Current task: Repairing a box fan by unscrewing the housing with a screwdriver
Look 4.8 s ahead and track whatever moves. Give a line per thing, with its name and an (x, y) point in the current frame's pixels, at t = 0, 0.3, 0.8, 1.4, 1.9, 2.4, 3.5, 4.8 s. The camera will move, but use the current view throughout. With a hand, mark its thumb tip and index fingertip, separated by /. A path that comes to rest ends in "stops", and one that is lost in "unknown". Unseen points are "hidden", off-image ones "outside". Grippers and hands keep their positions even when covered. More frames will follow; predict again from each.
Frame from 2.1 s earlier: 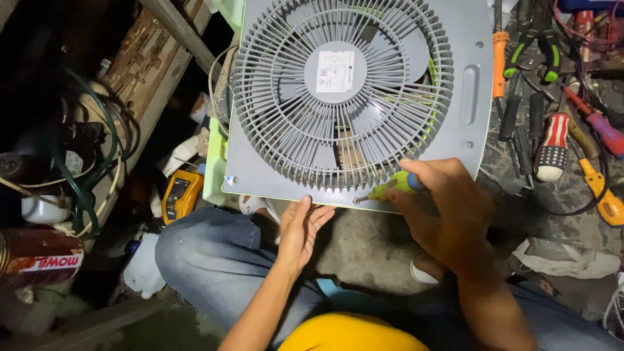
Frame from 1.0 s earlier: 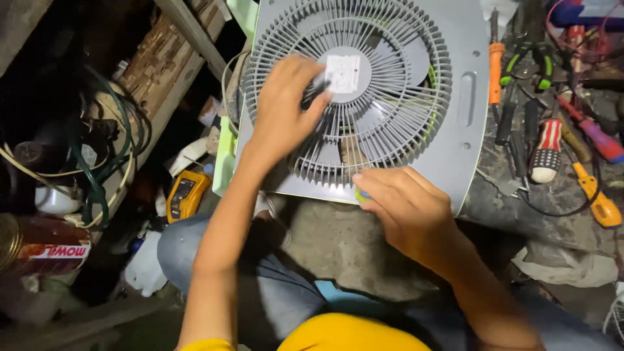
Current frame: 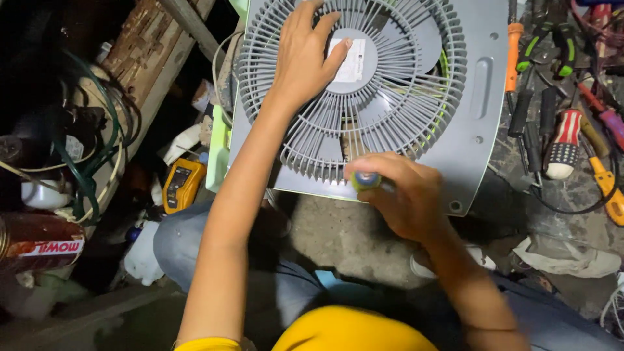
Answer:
lime green screwdriver with blue cap: (365, 180) (357, 189) (368, 183) (376, 192) (367, 187) (359, 190) (466, 152) (580, 185)
left hand: (346, 42)/(336, 17) (345, 42)/(336, 16) (347, 42)/(337, 17) (331, 68)/(329, 39) (325, 74)/(325, 43) (324, 74)/(324, 45) (323, 73)/(324, 46) (264, 187)/(267, 189)
right hand: (358, 192)/(357, 170) (356, 203)/(346, 179) (381, 191)/(364, 173) (383, 201)/(374, 180) (359, 200)/(365, 183) (350, 205)/(349, 171) (521, 138)/(524, 127) (568, 180)/(559, 177)

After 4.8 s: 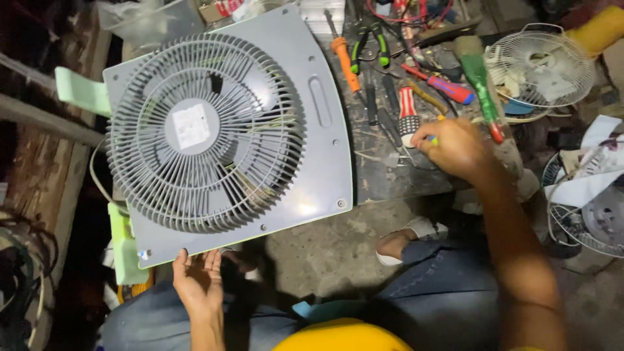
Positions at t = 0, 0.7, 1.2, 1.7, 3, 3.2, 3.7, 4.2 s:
grey and green box fan: (216, 132) (216, 132) (216, 132) (216, 132) (194, 88) (192, 88) (189, 94) (192, 97)
lime green screwdriver with blue cap: (432, 141) (425, 162) (419, 177) (391, 125) (396, 96) (399, 103) (408, 86) (406, 85)
left hand: (182, 253)/(188, 254) (190, 249)/(192, 249) (144, 267)/(142, 273) (101, 129)/(109, 144) (29, 78)/(42, 79) (25, 83)/(32, 84) (23, 89)/(33, 90) (31, 91)/(39, 85)
right hand: (422, 141)/(417, 141) (428, 150)/(442, 151) (384, 138)/(378, 141) (357, 82)/(356, 93) (364, 43)/(374, 55) (364, 57)/(372, 60) (356, 25)/(366, 33) (366, 28)/(377, 37)

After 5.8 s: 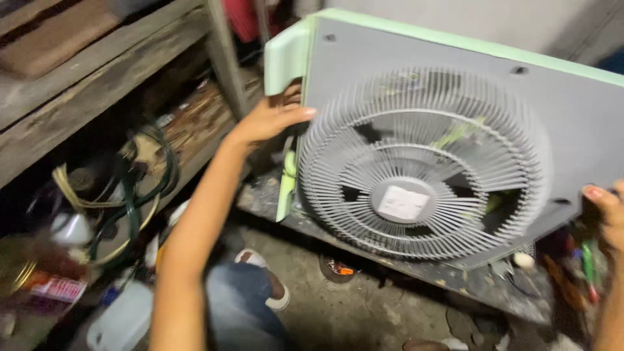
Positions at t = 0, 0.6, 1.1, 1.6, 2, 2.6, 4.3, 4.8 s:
grey and green box fan: (429, 156) (416, 147) (422, 146) (416, 155) (450, 160) (434, 160) (561, 215) (513, 211)
lime green screwdriver with blue cap: hidden (606, 209) (602, 209) (583, 233) (577, 236) (584, 248) hidden hidden
left hand: (312, 115)/(307, 84) (303, 105)/(271, 88) (280, 111)/(279, 80) (277, 78)/(294, 9) (368, 40)/outside (522, 107)/(481, 61) (386, 88)/(352, 75) (375, 215)/(368, 201)
right hand: (589, 190)/(611, 202) (575, 196)/(589, 207) (570, 193)/(590, 208) (572, 188)/(571, 195) (580, 193)/(578, 196) (572, 212)/(575, 201) unknown

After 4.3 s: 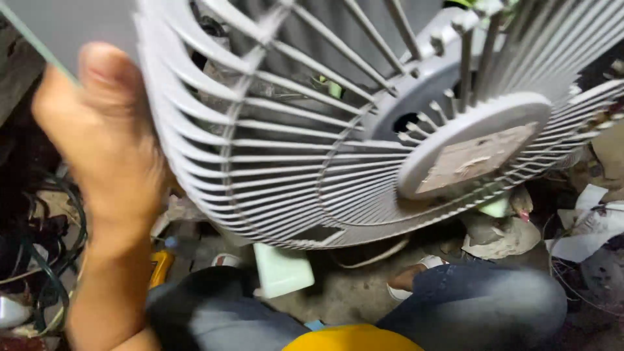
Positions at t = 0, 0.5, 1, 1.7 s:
grey and green box fan: (380, 117) (402, 129) (411, 144) (374, 151)
left hand: (94, 52)/(117, 52) (291, 182)/(284, 171) (313, 200)/(323, 180) (317, 208)/(320, 197)

